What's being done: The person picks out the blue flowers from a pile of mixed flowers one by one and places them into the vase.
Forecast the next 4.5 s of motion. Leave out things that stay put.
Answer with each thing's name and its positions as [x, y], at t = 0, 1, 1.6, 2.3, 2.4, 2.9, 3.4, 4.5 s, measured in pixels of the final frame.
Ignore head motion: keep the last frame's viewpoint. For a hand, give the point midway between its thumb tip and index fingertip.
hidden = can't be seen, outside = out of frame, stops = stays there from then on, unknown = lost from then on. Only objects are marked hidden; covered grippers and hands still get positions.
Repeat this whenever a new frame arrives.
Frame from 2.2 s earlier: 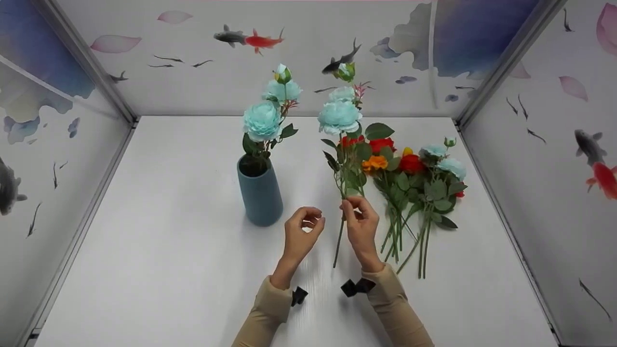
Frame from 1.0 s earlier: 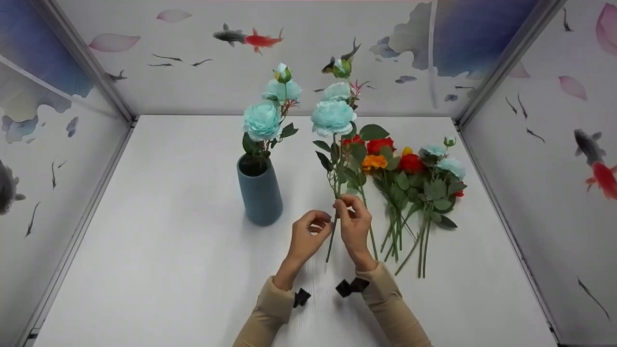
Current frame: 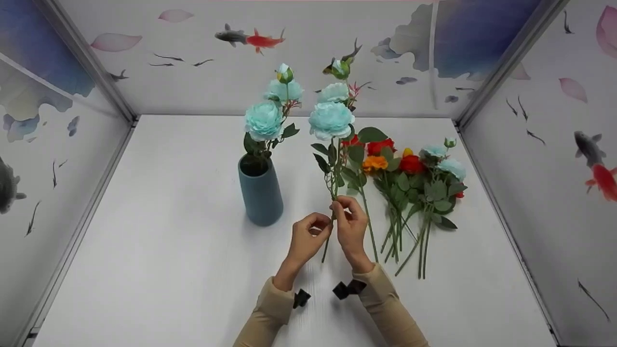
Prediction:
light blue artificial flower stem: [335, 148] [335, 150] [325, 148] [306, 131] [303, 128] [295, 120] [274, 110] [228, 99]
left hand: [336, 224] [334, 226] [330, 224] [316, 212] [314, 210] [307, 206] [295, 200] [270, 187]
right hand: [339, 202] [337, 203] [342, 204] [369, 207] [372, 207] [388, 208] [407, 210] [428, 218]

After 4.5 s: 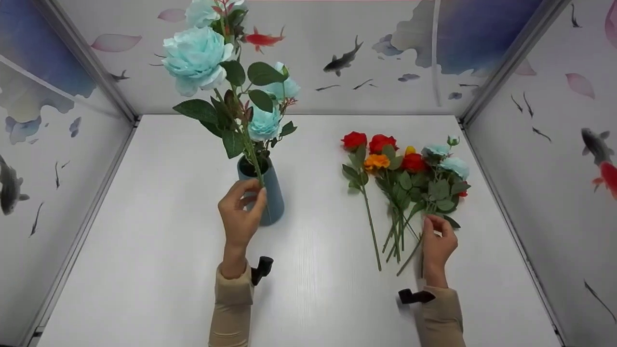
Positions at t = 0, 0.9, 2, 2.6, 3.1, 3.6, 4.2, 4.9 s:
light blue artificial flower stem: [226, 99] [216, 91] [208, 77] [204, 69] [195, 45] [189, 48] [198, 53] [206, 64]
left hand: [269, 187] [264, 183] [258, 173] [257, 164] [249, 144] [246, 140] [248, 143] [253, 148]

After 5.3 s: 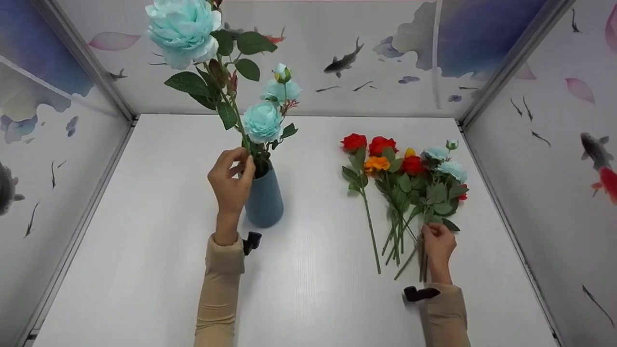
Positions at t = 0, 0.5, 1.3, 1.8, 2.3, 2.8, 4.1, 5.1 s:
light blue artificial flower stem: [214, 73] [221, 81] [225, 89] [228, 87] [228, 91] [227, 96] [227, 115] [220, 153]
left hand: [256, 156] [257, 161] [258, 168] [258, 164] [258, 164] [257, 161] [259, 168] [255, 172]

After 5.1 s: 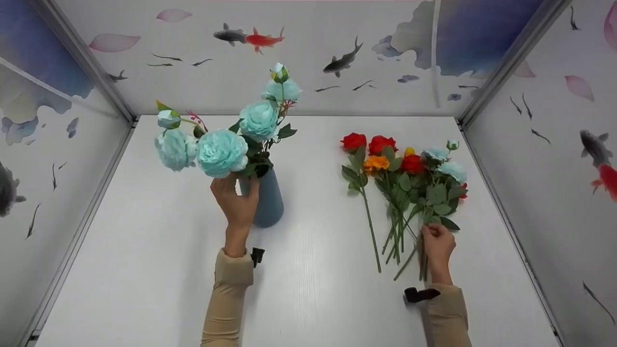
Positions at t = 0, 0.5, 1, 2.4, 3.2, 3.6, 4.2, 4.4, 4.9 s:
light blue artificial flower stem: [438, 192] [438, 192] [438, 192] [425, 171] [402, 162] [391, 158] [372, 156] [365, 156] [345, 159]
left hand: [255, 173] [251, 176] [269, 187] [288, 195] [304, 202] [307, 205] [321, 210] [326, 211] [336, 217]
right hand: [428, 226] [428, 227] [429, 226] [413, 211] [394, 205] [384, 204] [369, 203] [362, 203] [347, 207]

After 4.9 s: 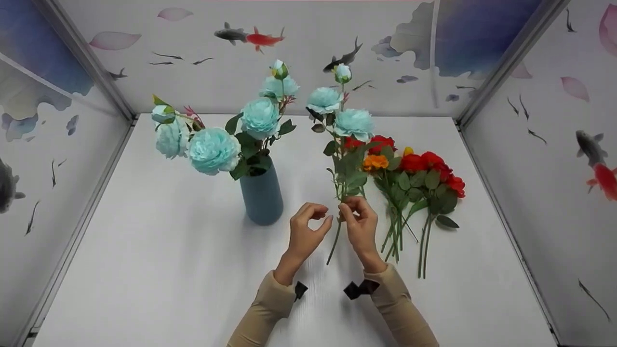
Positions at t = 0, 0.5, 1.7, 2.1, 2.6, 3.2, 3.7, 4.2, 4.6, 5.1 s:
light blue artificial flower stem: [344, 157] [339, 158] [338, 158] [333, 157] [318, 150] [276, 122] [256, 105] [224, 86] [212, 74] [206, 91]
left hand: [335, 214] [336, 218] [338, 222] [333, 221] [321, 216] [293, 195] [279, 185] [262, 170] [259, 151] [257, 147]
right hand: [346, 205] [341, 204] [339, 204] [334, 204] [336, 199] [329, 199] [326, 197] [319, 198] stops

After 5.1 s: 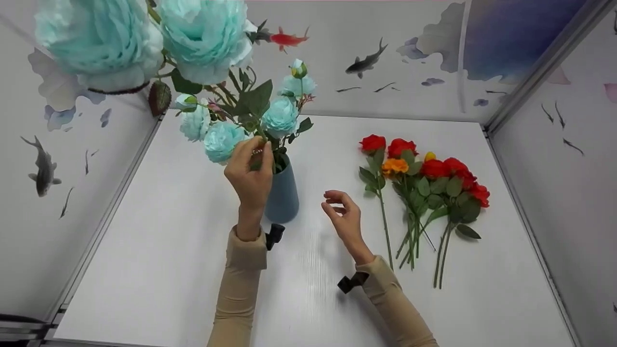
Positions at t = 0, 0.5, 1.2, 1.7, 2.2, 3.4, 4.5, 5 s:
light blue artificial flower stem: [227, 87] [234, 99] [243, 108] [255, 111] [259, 111] [254, 117] [237, 120] [255, 123]
left hand: [273, 143] [273, 147] [273, 154] [277, 158] [278, 162] [280, 167] [276, 164] [286, 167]
right hand: [329, 200] [326, 197] [320, 193] [319, 192] [318, 193] [297, 173] [291, 171] [292, 171]

